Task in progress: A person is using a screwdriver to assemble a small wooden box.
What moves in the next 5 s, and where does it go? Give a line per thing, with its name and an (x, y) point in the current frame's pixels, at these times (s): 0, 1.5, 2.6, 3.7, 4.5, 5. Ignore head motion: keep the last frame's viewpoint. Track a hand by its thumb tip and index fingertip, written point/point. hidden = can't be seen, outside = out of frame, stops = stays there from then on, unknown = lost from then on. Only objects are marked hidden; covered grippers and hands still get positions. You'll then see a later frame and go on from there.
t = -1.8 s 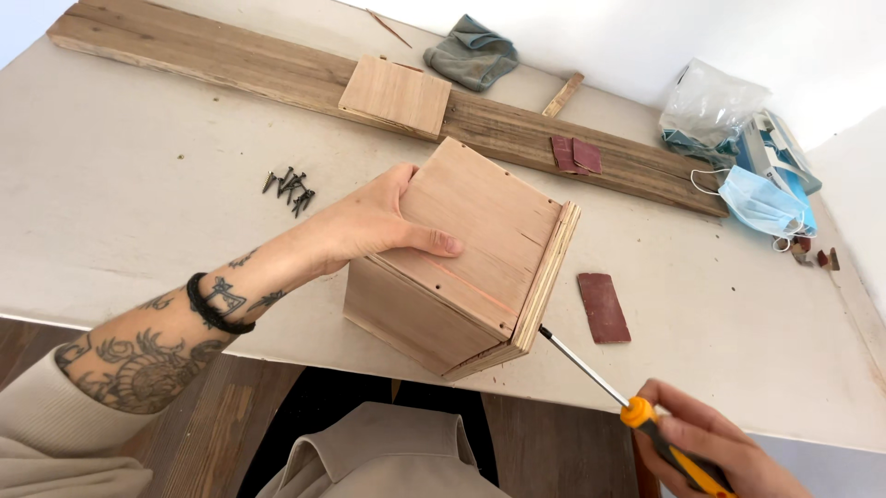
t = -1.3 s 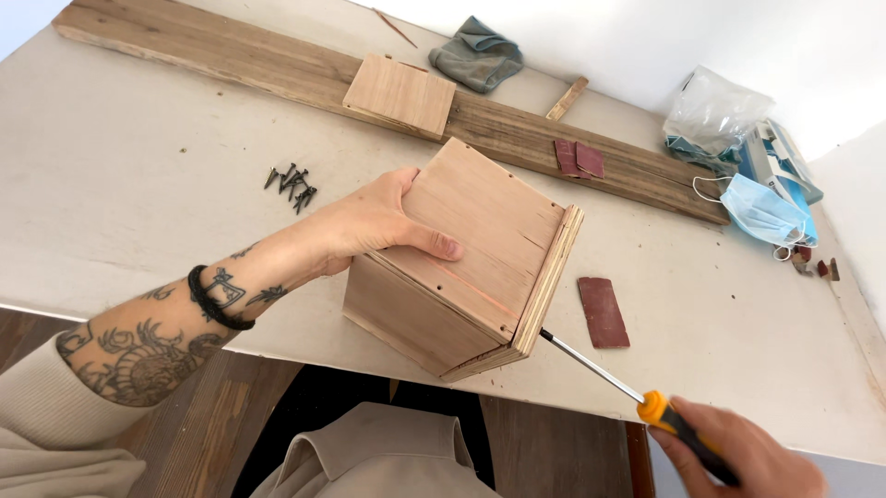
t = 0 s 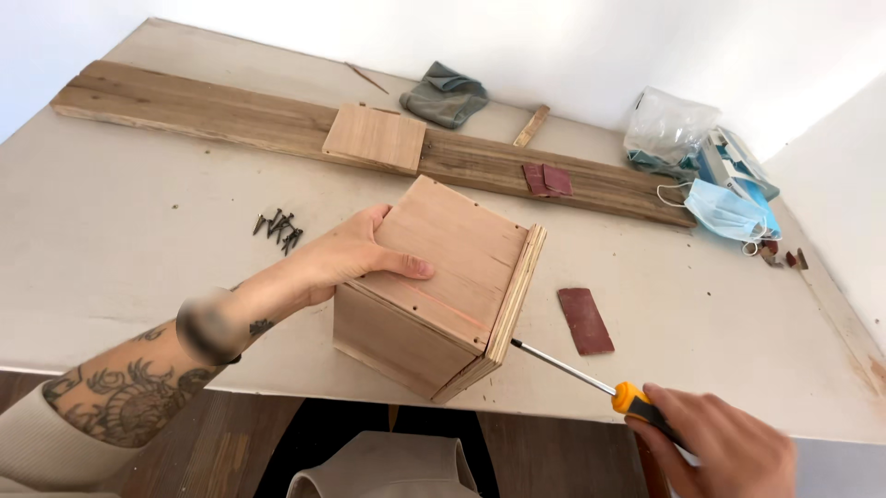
yellow and black screwdriver: (615, 393) (650, 403) (703, 388) (601, 256) (579, 245) (571, 245)
left hand: (431, 271)/(419, 234) (254, 224)/(261, 228) (528, 332)/(534, 292) (414, 257)/(410, 211) (536, 221)/(500, 214) (534, 238)/(505, 228)
right hand: (628, 428)/(646, 403) (652, 427)/(645, 426) (598, 369)/(610, 366) (546, 247)/(551, 262) (545, 245)/(538, 266) (538, 248)/(536, 270)

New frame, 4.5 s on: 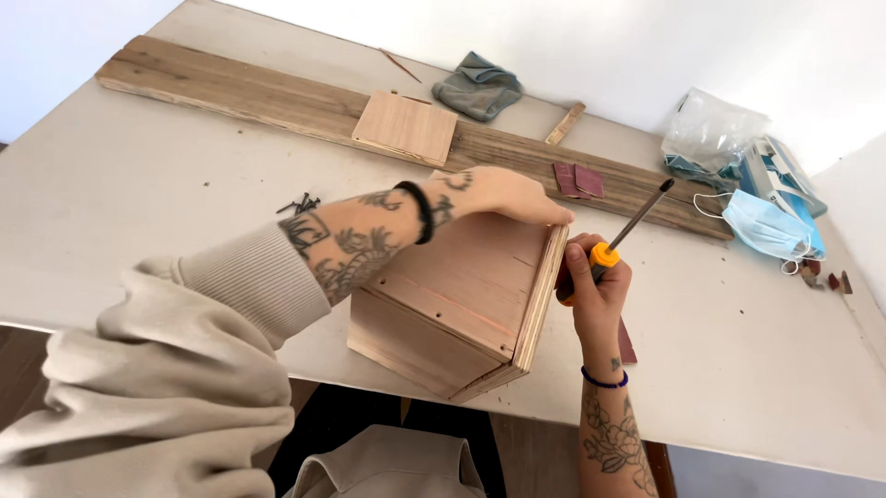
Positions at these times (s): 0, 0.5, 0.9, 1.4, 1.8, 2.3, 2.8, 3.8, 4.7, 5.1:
plywood box: (457, 293) (450, 293) (452, 297) (465, 299) (458, 298) (451, 300) (485, 305) (487, 299) stops
yellow and black screwdriver: (611, 248) (603, 247) (624, 292) (644, 299) (615, 274) (661, 400) (680, 400) (693, 410) (687, 397) (683, 396)
black screw: hidden hidden hidden (625, 269) (592, 259) (630, 288) (630, 288) (630, 288) (633, 295) (623, 293)
left hand: (568, 219)/(529, 210) (565, 237)/(534, 225) (580, 253)/(551, 249) (591, 266)/(561, 260) (578, 250)/(551, 247) (576, 258)/(546, 249) (607, 256)/(579, 247) (621, 290)/(585, 246) (616, 287)/(581, 264) (615, 286)/(583, 258)
right hand: (574, 245)/(565, 266) (568, 247)/(564, 270) (577, 277)/(579, 277) (586, 285)/(580, 299) (592, 277)/(577, 291) (664, 421)/(686, 410) (686, 425)/(706, 413) (706, 432)/(728, 419) (704, 415)/(719, 412) (690, 420)/(715, 412)

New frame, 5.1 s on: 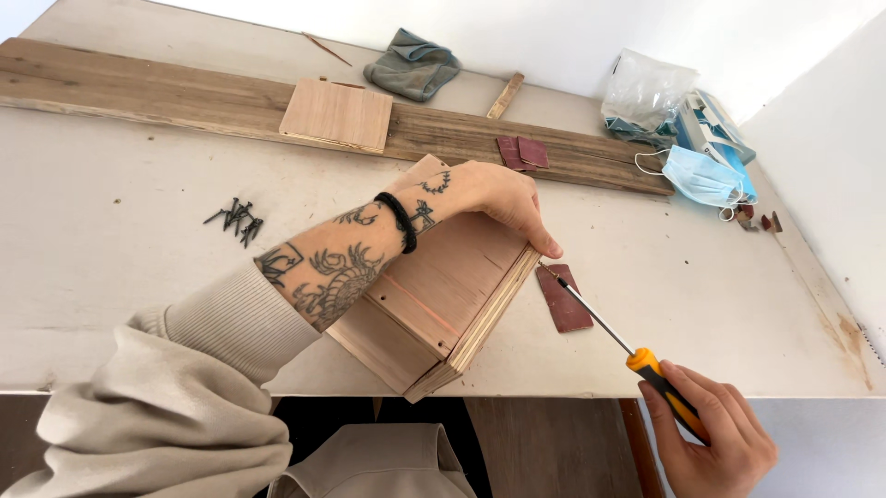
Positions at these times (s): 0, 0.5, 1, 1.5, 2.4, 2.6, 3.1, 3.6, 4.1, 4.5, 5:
yellow and black screwdriver: (635, 356) (632, 354) (625, 357) (633, 352) (636, 346) (635, 344) (648, 346) (648, 359) (654, 353) (642, 359) (652, 352)
black screw: (548, 270) (541, 271) (539, 272) (539, 271) (532, 271) (539, 275) (528, 276) (534, 276) (521, 275) (532, 276) (519, 277)
right hand: (644, 377)/(665, 366) (645, 389)/(680, 384) (629, 389)/(662, 380) (650, 373)/(674, 365) (648, 364)/(674, 359) (669, 353)/(659, 356) (661, 359)/(676, 345) (670, 383)/(662, 373) (667, 358)/(692, 352) (658, 371)/(656, 377) (665, 360)/(683, 351)

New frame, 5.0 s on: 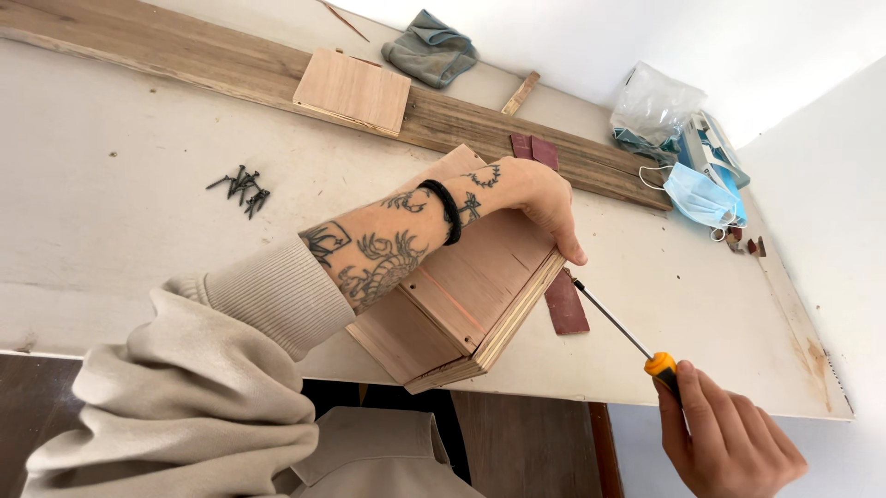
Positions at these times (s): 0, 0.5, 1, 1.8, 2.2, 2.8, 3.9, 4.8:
plywood box: (461, 277) (460, 279) (459, 278) (462, 279) (461, 279) (461, 278) (458, 277) (439, 273)
yellow and black screwdriver: (652, 360) (644, 368) (639, 363) (640, 368) (647, 361) (644, 360) (635, 367) (622, 357)
left hand: (585, 264)/(553, 226) (585, 267)/(553, 225) (583, 267)/(555, 226) (586, 268)/(557, 220) (585, 268)/(557, 220) (587, 267)/(558, 220) (584, 270)/(556, 216) (498, 198)/(483, 205)
right hand: (663, 368)/(683, 361) (655, 409)/(660, 379) (659, 373)/(652, 372) (655, 397)/(642, 388) (663, 371)/(681, 361) (653, 375)/(675, 373) (651, 398)/(642, 391) (645, 363)/(615, 379)

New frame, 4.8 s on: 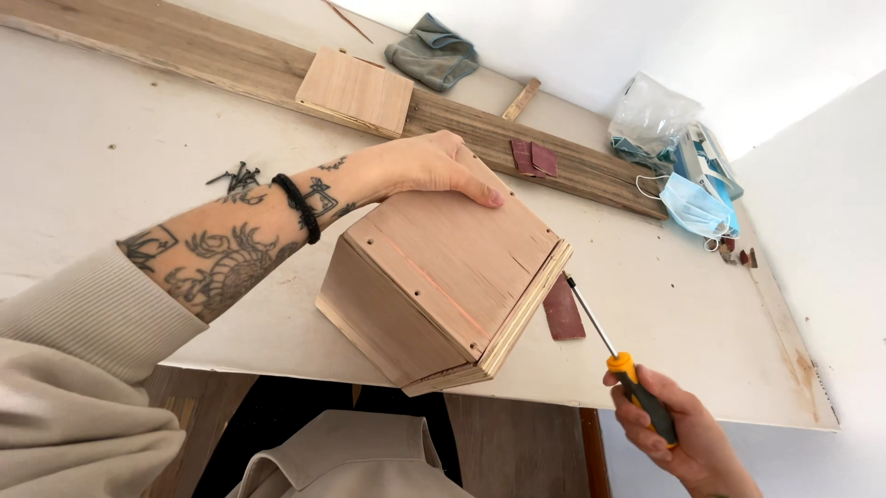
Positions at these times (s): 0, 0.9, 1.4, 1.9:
plywood box: (443, 273) (463, 273) stops
yellow and black screwdriver: (619, 361) (647, 375) (634, 374) (643, 373)
left hand: (504, 201)/(488, 206) (525, 167)/(510, 169) (530, 170)/(507, 180) (534, 181)/(516, 183)
right hand: (641, 368)/(611, 383) (658, 393)/(680, 380) (664, 393)/(650, 386) (657, 391)/(674, 376)

